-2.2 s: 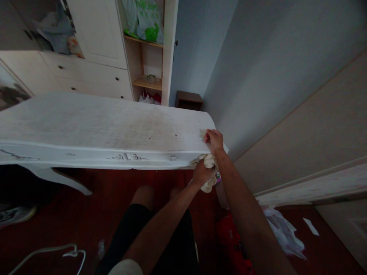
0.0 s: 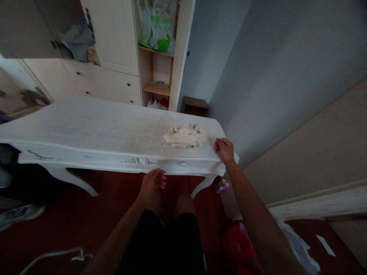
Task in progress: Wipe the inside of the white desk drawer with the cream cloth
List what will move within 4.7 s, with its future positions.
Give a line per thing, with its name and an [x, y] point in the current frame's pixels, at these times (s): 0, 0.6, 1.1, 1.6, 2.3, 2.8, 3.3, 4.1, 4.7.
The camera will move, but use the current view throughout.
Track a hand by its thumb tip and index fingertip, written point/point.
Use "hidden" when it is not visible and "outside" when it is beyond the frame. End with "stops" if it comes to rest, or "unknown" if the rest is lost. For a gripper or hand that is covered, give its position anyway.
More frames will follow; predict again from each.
cream cloth: [185, 136] [185, 136] [185, 136] [185, 136] [185, 136] [185, 136] [183, 138] [180, 193] [194, 188]
white desk drawer: [182, 166] [182, 166] [180, 172] [181, 191] [180, 199] stops
left hand: [160, 169]/[164, 174] [181, 163]/[188, 165] [181, 178]/[188, 182] [183, 216]/[190, 224] [182, 235]/[186, 238] [177, 238]/[187, 240] [178, 238]/[186, 241] [178, 237]/[187, 240] [179, 236]/[187, 238]
right hand: [216, 138]/[216, 144] [215, 137]/[216, 143] [217, 137]/[216, 143] [216, 138]/[216, 144] [216, 138]/[215, 144] [187, 132]/[200, 118] [175, 140]/[183, 127] [180, 200]/[174, 184] [189, 201]/[199, 170]

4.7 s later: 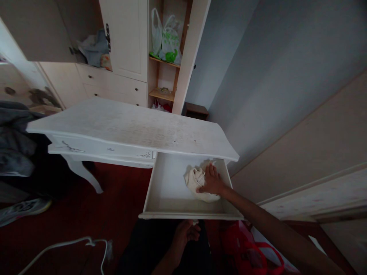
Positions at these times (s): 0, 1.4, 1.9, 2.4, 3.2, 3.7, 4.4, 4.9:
cream cloth: [200, 183] hidden hidden hidden [162, 159] [162, 162] [164, 203] [175, 205]
left hand: [190, 219]/[196, 223] [191, 219]/[196, 223] [191, 219]/[196, 224] [191, 218]/[197, 224] [192, 219]/[196, 231] [192, 218]/[198, 224] stops

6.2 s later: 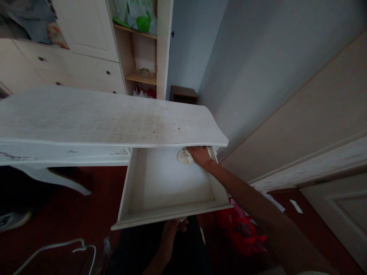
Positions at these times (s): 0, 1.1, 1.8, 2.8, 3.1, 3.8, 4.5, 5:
cream cloth: [186, 157] [205, 179] [157, 171] [135, 221] [191, 207] [193, 177] [159, 156] [141, 180]
right hand: [191, 152]/[187, 148] [213, 179]/[202, 175] [170, 166]/[162, 157] [143, 222]/[133, 214] [203, 210]/[188, 204] [198, 174]/[192, 168] [161, 152]/[164, 148] [144, 179]/[139, 172]

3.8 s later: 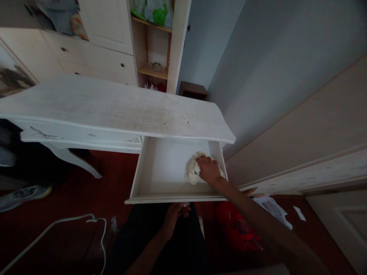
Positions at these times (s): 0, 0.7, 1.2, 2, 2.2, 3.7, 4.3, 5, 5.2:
cream cloth: [197, 169] [167, 147] [149, 166] [202, 186] [203, 187] [193, 193] [215, 185] [208, 153] [208, 151]
right hand: [202, 167]/[197, 161] [168, 143]/[171, 140] [152, 166]/[148, 159] [206, 187]/[195, 182] [209, 188]/[198, 182] [195, 200]/[182, 198] [213, 189]/[205, 190] [201, 151]/[200, 151] [199, 146]/[198, 143]

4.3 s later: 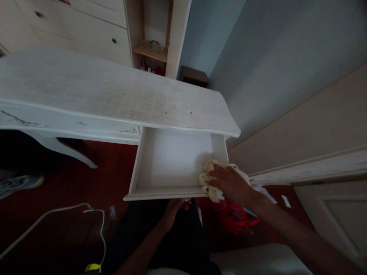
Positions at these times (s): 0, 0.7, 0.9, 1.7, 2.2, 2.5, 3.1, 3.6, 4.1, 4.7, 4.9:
cream cloth: [218, 180] [211, 146] [211, 144] [171, 144] [166, 167] [194, 178] [216, 101] [200, 111] stops
white desk drawer: [181, 164] [181, 166] [180, 167] [183, 167] [184, 167] [183, 166] [182, 166] [184, 165] [183, 165] [184, 155] [185, 150]
left hand: [184, 197]/[189, 202] [184, 197]/[189, 199] [183, 197]/[189, 199] [183, 197]/[189, 200] [183, 196]/[189, 200] [183, 197]/[189, 200] [180, 196]/[186, 200] [187, 209]/[187, 201] [183, 197]/[188, 199] [185, 174]/[189, 179] [186, 162]/[189, 168]
right hand: [216, 184]/[208, 184] [204, 144]/[203, 144] [202, 138]/[200, 136] [160, 144]/[156, 144] [157, 180]/[154, 182] [194, 177]/[184, 175] [222, 102]/[219, 90] [204, 117]/[204, 106] [201, 117]/[205, 106] [202, 121]/[206, 104] [203, 120]/[206, 104]

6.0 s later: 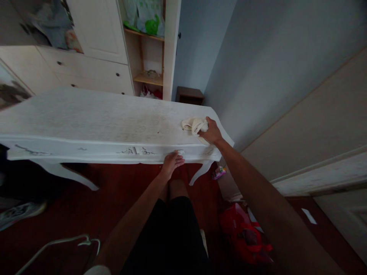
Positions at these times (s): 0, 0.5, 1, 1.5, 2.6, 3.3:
cream cloth: [195, 125] [194, 127] [198, 137] [209, 156] [144, 162] [174, 163]
left hand: [178, 151]/[179, 155] [139, 119]/[138, 124] [133, 117]/[133, 121] [133, 115]/[132, 119] [131, 115]/[130, 119] [127, 114]/[127, 118]
right hand: [197, 133]/[205, 117] [197, 132]/[203, 120] [204, 142]/[209, 130] [208, 158]/[219, 152] [146, 156]/[155, 148] [182, 165]/[175, 151]

